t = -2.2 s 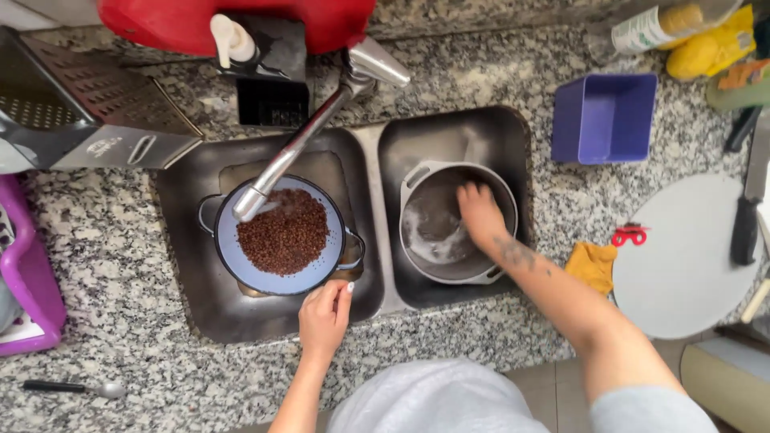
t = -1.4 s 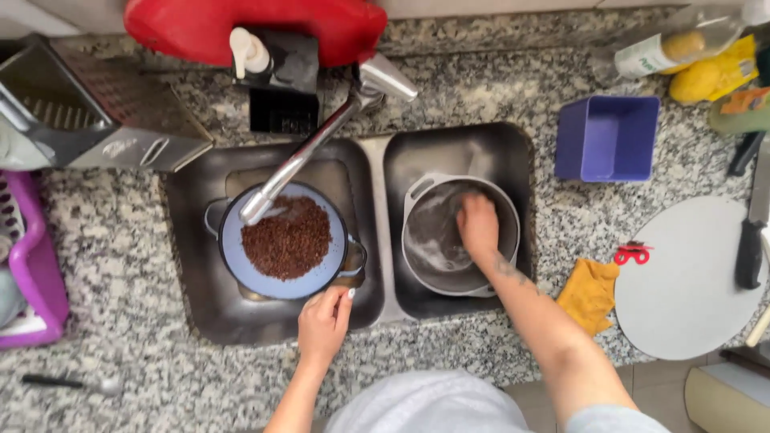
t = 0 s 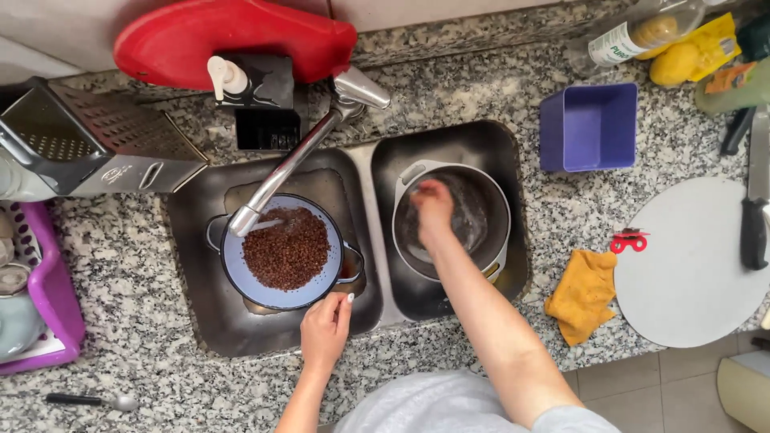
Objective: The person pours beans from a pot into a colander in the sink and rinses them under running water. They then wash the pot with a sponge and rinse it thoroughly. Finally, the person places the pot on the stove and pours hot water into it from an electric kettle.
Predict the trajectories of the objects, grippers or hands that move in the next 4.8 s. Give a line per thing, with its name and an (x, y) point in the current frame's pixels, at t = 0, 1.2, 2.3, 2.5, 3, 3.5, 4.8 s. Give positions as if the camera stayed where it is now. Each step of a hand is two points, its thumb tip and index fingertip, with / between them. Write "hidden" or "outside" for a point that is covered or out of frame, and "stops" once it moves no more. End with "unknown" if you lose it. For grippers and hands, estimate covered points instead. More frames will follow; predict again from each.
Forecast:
gray two-handled pot: (451, 223) (444, 206) (450, 202) (451, 203) (452, 210) stops
steel wool scrubber: hidden hidden (456, 159) (452, 222) (470, 231) (424, 200) (451, 252)
chrome faucet spout: (284, 171) (284, 171) (284, 171) (284, 171) (358, 178) (414, 172) (414, 172)
left hand: (347, 299)/(348, 303) (344, 299)/(345, 304) (347, 300)/(348, 304) (340, 297)/(342, 296) (366, 260)/(357, 265) (396, 299)/(394, 280) (386, 359)/(385, 332)
right hand: (419, 197)/(428, 185) (420, 206)/(409, 195) (452, 186)/(444, 176) (459, 232)/(454, 223) (485, 232)/(476, 213) (420, 203)/(420, 196) (455, 271)/(444, 250)

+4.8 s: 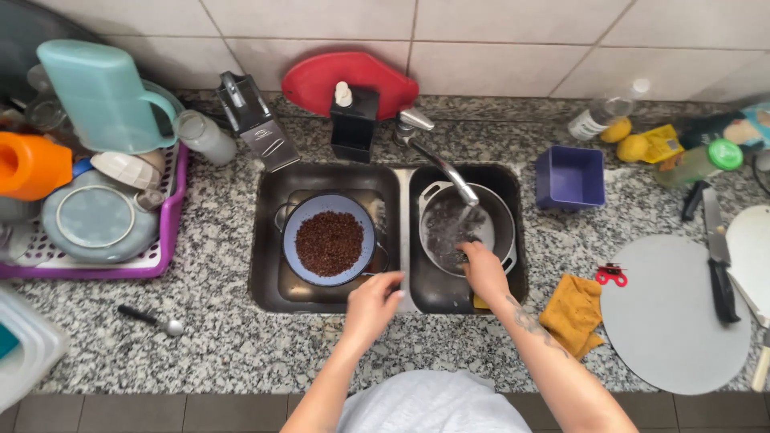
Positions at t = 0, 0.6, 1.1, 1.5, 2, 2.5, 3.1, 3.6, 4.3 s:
gray two-handled pot: (467, 230) (467, 230) (467, 230) (467, 230) (467, 230) (465, 230) (462, 217) (476, 222) (516, 224)
steel wool scrubber: (462, 254) (355, 136) (349, 143) stops
yellow sponge: (480, 301) (480, 301) (480, 301) (484, 297) (489, 293) (499, 273) (500, 253) (495, 223) (497, 223)
left hand: (403, 292)/(406, 273) (346, 135)/(357, 127) (373, 183)/(388, 169) (383, 278)/(396, 274) (373, 297)/(383, 293) (369, 296)/(377, 295) (369, 290)/(378, 288) (351, 302)/(360, 299) (340, 311)/(352, 309)
right hand: (464, 267)/(457, 250) (462, 240)/(460, 237) (478, 229)/(477, 231) (470, 308)/(481, 308) (505, 293)/(501, 300) (510, 272)/(500, 283) (505, 244)/(500, 248) (491, 212)/(499, 226) (492, 221)/(502, 230)

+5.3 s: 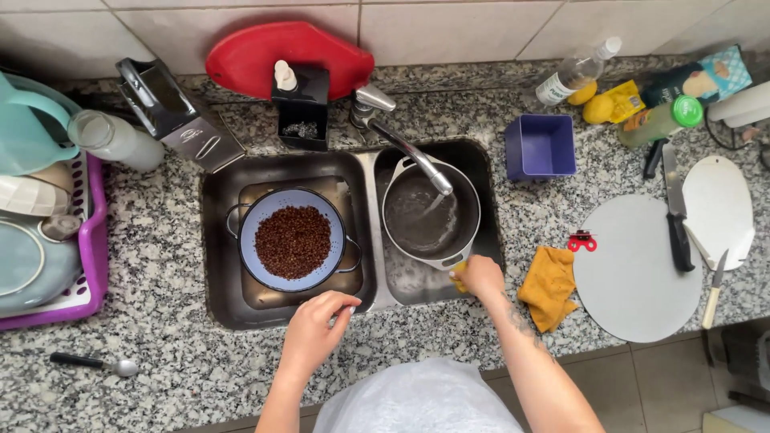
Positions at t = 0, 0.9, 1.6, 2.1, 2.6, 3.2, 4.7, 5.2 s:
yellow sponge: (460, 278) (431, 280) stops
left hand: (348, 308)/(358, 305) (331, 303)/(339, 301) (313, 296)/(317, 308) stops
right hand: (447, 273)/(464, 279) (395, 228)/(394, 231) (427, 239)/(429, 233) (441, 198)/(450, 202) (432, 219)/(433, 220) (390, 222)/(387, 220) (433, 192)/(429, 198) (411, 241)/(416, 248)

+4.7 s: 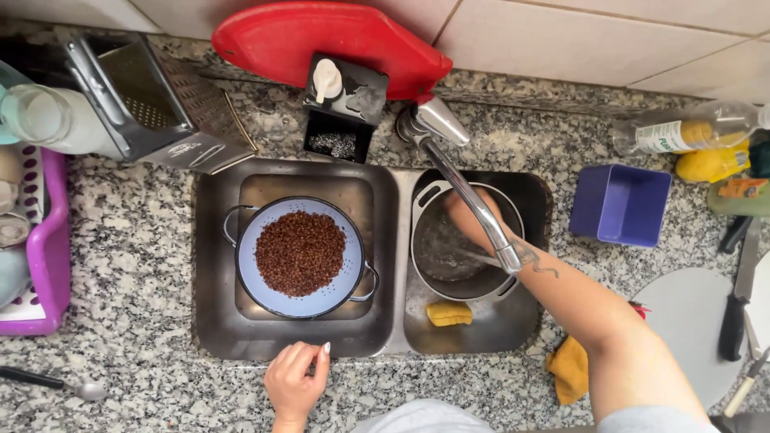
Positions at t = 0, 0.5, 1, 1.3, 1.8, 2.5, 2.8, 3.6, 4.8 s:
gray two-handled pot: (467, 241) (467, 241) (467, 241) (467, 241) (467, 241) (467, 241) (467, 241) (454, 233) (479, 250)
yellow sponge: (449, 314) (449, 314) (449, 314) (449, 314) (449, 314) (447, 317) (432, 312) (492, 290) (508, 256)
chrome faucet spout: (472, 203) (472, 203) (472, 203) (472, 203) (472, 203) (376, 187) (359, 204) stops
left hand: (323, 345)/(321, 359) (321, 344)/(319, 359) (321, 345)/(319, 360) (323, 343)/(321, 357) (390, 336)/(391, 323) (391, 272)/(357, 282) (432, 395)/(423, 385) (384, 423)/(383, 412) outside
right hand: (468, 209)/(462, 217) (434, 265)/(437, 270) (476, 248)/(477, 255) (490, 210)/(483, 205) (448, 205)/(442, 198) (470, 336)/(464, 317) (440, 324)/(439, 315) (521, 296)/(498, 297) (510, 274)/(516, 272)

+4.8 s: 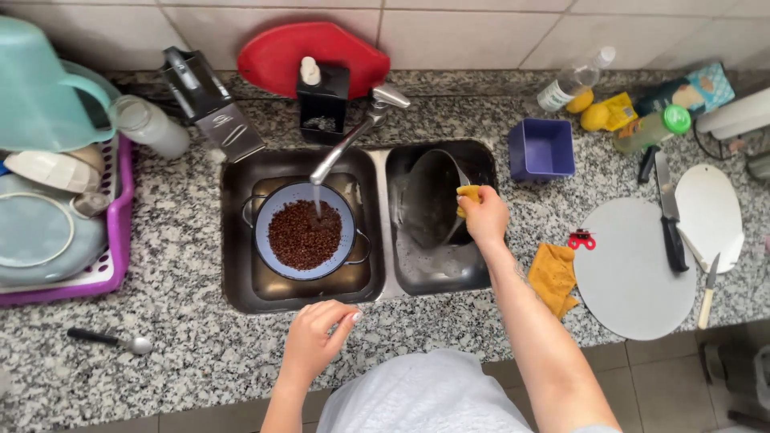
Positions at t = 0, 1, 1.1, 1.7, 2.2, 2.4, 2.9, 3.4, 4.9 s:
gray two-handled pot: (445, 200) (451, 202) (457, 203) (504, 225) outside outside outside outside outside
yellow sponge: (467, 197) (466, 189) (489, 186) (540, 263) outside outside outside outside outside
left hand: (355, 316)/(358, 317) (336, 334)/(340, 331) (335, 336)/(339, 335) (419, 366)/(415, 364) outside (757, 422)/(749, 423) outside outside outside
right hand: (464, 198)/(470, 199) (467, 201)/(474, 201) (487, 197)/(498, 201) (555, 267)/(556, 257) outside outside outside outside outside

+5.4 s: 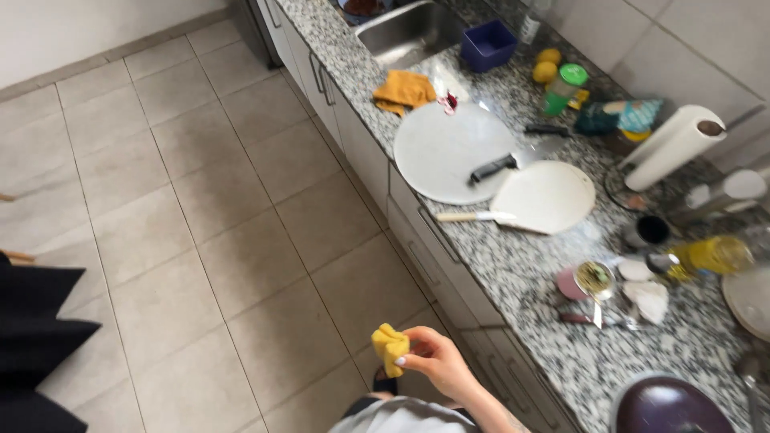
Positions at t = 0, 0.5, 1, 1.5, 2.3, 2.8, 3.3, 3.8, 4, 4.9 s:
yellow sponge: (390, 348) (476, 142) (493, 89) stops
blue colander with beans: (363, 6) (363, 6) (363, 6) (368, 8) outside outside outside outside outside outside
right hand: (397, 362)/(398, 343) (462, 130)/(473, 123) (424, 4)/outside outside/(392, 3) outside outside outside outside outside outside

